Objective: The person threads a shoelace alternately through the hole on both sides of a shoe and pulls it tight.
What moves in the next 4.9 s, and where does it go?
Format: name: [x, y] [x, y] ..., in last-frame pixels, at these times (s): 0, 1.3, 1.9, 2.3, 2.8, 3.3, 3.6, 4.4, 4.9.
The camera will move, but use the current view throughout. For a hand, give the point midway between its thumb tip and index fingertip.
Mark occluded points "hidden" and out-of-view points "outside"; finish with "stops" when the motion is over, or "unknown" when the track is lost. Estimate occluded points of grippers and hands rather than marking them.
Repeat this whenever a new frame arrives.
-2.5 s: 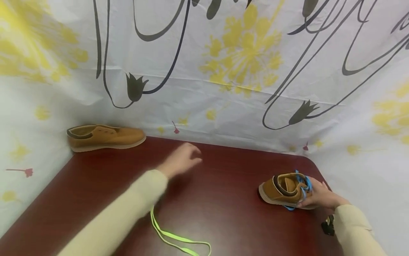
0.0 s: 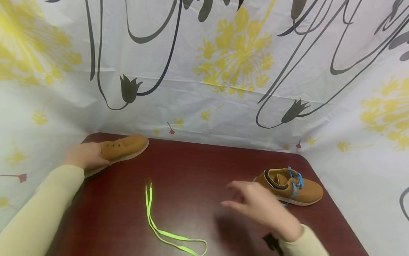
tan shoe without blue laces: [112, 152] [116, 162] [125, 168] [144, 171] [180, 173] [193, 174] stops
neon green shoelace: [162, 234] [164, 234] [181, 229] [193, 221] [209, 216] [212, 215] [212, 216] [211, 218] [211, 219]
left hand: [109, 162] [109, 171] [119, 177] [140, 179] [177, 175] [198, 175] [199, 174] [201, 177] [204, 174]
right hand: [226, 200] [163, 202] [193, 201] [201, 192] [216, 186] [220, 189] [218, 189] [213, 183] [207, 182]

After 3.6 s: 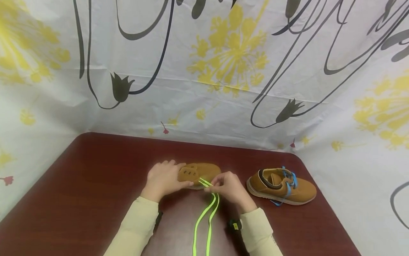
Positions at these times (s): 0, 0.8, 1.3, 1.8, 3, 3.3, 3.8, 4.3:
left hand: [193, 175] [195, 178] [198, 174] [198, 174] [192, 174] [199, 175] [200, 175] [198, 166]
right hand: [213, 190] [207, 184] [201, 183] [202, 183] [199, 183] [198, 184] [198, 184] [204, 175]

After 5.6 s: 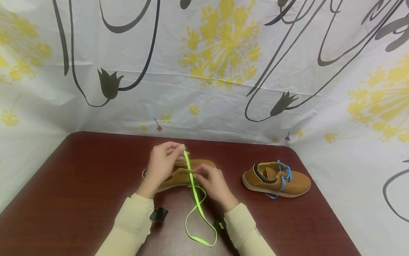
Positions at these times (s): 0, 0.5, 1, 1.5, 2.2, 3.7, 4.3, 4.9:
neon green shoelace: [197, 204] [198, 200] [199, 195] [199, 191] [199, 190] [195, 185] stops
left hand: [188, 147] [187, 142] [181, 138] [178, 137] [181, 142] [185, 155] [188, 163] [184, 158]
right hand: [197, 175] [196, 175] [197, 175] [196, 175] [190, 156] [189, 152] [190, 156] [191, 163]

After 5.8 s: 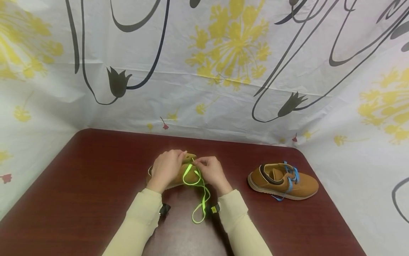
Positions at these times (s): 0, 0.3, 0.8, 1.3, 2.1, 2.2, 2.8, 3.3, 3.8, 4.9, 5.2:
neon green shoelace: [201, 185] [202, 185] [200, 185] [201, 185] [199, 175] [199, 174] [198, 173] [196, 170] [194, 169] [193, 168] [193, 176]
left hand: [188, 158] [189, 158] [195, 161] [195, 157] [186, 133] [183, 129] [171, 107] [164, 94] [154, 81] [174, 101] [194, 134]
right hand: [197, 163] [196, 162] [196, 161] [197, 161] [198, 159] [198, 159] [198, 159] [198, 159] [197, 159] [204, 153] [199, 152]

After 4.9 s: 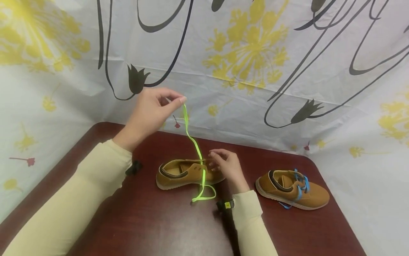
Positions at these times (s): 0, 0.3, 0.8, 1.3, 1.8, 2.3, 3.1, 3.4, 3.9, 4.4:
neon green shoelace: [203, 167] [203, 175] [203, 181] [203, 180] stops
left hand: [189, 101] [206, 135] [212, 158] [202, 156] [202, 166] [202, 170] [196, 166] [200, 171] [198, 169] [192, 161]
right hand: [213, 153] [209, 152] [210, 155] [208, 163] [210, 168] [208, 168] [204, 170] [204, 170] [205, 171] [208, 168]

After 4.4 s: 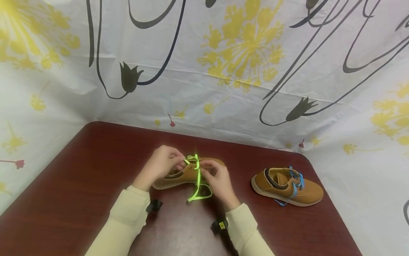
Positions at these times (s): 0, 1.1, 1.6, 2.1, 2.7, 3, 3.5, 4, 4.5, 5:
neon green shoelace: [199, 177] [198, 170] [198, 170] [198, 173] [198, 170] [198, 168] [198, 168] [198, 167] [197, 169] [197, 171]
left hand: [188, 160] [153, 130] [152, 129] [161, 136] [158, 132] [150, 126] [147, 122] [143, 122] [149, 138] [159, 152]
right hand: [204, 167] [206, 170] [205, 168] [197, 158] [202, 157] [204, 159] [204, 162] [204, 164] [209, 185] [209, 191]

